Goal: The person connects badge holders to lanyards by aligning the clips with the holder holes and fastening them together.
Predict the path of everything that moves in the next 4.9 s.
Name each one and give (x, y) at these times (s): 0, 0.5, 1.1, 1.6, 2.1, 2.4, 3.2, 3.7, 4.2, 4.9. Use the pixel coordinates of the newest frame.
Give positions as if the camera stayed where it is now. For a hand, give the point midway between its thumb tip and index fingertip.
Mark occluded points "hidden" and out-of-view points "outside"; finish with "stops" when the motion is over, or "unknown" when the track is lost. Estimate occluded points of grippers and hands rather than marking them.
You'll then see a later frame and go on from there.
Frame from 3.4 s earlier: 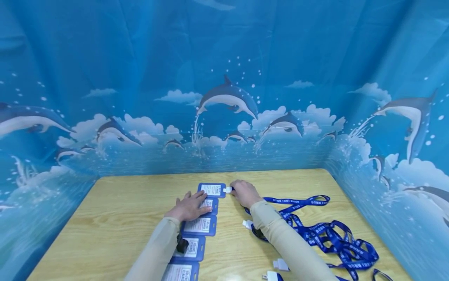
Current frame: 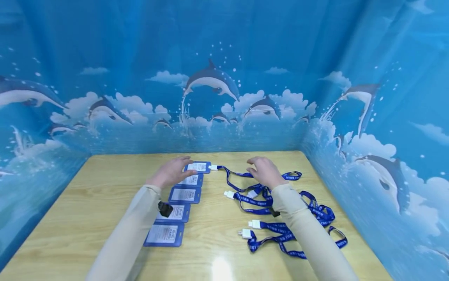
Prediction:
blue lanyard with white clip: (304, 196) (304, 195) (301, 194) (302, 195) (302, 195) (302, 195) (300, 196) (298, 195) (297, 196) (295, 197)
left hand: (195, 167) (197, 170) (194, 173) (194, 177) (193, 186) (191, 188) (192, 190) stops
right hand: (246, 166) (253, 188) (251, 194) (250, 185) (248, 182) (248, 181) (243, 182) (240, 182) stops

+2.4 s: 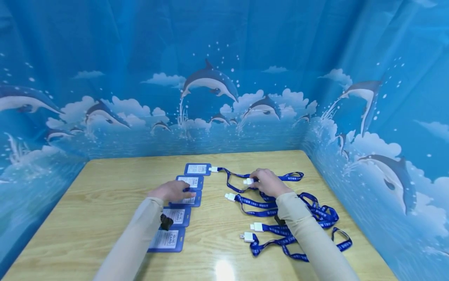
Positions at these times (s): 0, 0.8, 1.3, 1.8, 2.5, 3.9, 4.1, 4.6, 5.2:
blue lanyard with white clip: (304, 197) (302, 197) (300, 196) (300, 197) (297, 198) (292, 200) stops
right hand: (249, 183) (244, 184) (241, 184) (240, 184) (237, 184) (230, 182) stops

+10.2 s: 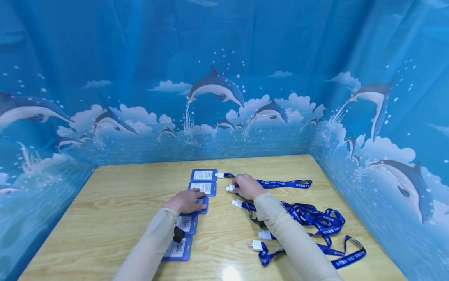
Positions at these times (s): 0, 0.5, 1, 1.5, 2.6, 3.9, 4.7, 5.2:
blue lanyard with white clip: (295, 208) (295, 207) (295, 208) (293, 207) (290, 207) (286, 206) stops

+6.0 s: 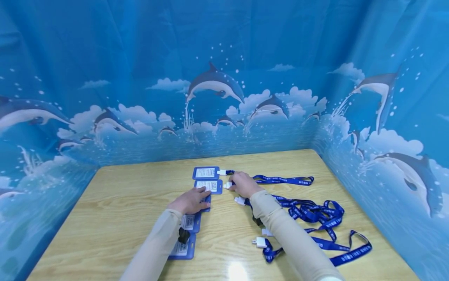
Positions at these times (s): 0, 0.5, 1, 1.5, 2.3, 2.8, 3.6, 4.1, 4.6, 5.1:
blue badge holder: (207, 207) (207, 207) (207, 207) (207, 207) (207, 207) (207, 207) (207, 207) (207, 207) (207, 207) (194, 200)
blue lanyard with white clip: (248, 203) (248, 203) (248, 203) (248, 203) (248, 203) (248, 203) (248, 203) (256, 212) stops
right hand: (228, 186) (228, 187) (227, 187) (226, 188) (224, 185) (226, 181) (239, 187) (238, 201) (239, 200) (239, 197)

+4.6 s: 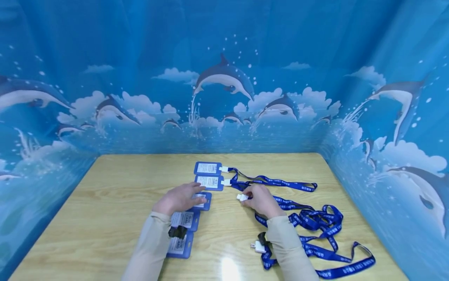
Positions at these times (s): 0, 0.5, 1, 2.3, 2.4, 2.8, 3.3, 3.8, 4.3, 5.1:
blue lanyard with white clip: (261, 218) (260, 219) (262, 219) (261, 219) (261, 219) (260, 220) (260, 221) (244, 203) stops
left hand: (205, 195) (199, 201) (199, 207) (203, 210) (203, 210) unknown
right hand: (241, 201) (241, 198) (243, 196) (238, 201) (238, 202) (236, 203) (234, 204) stops

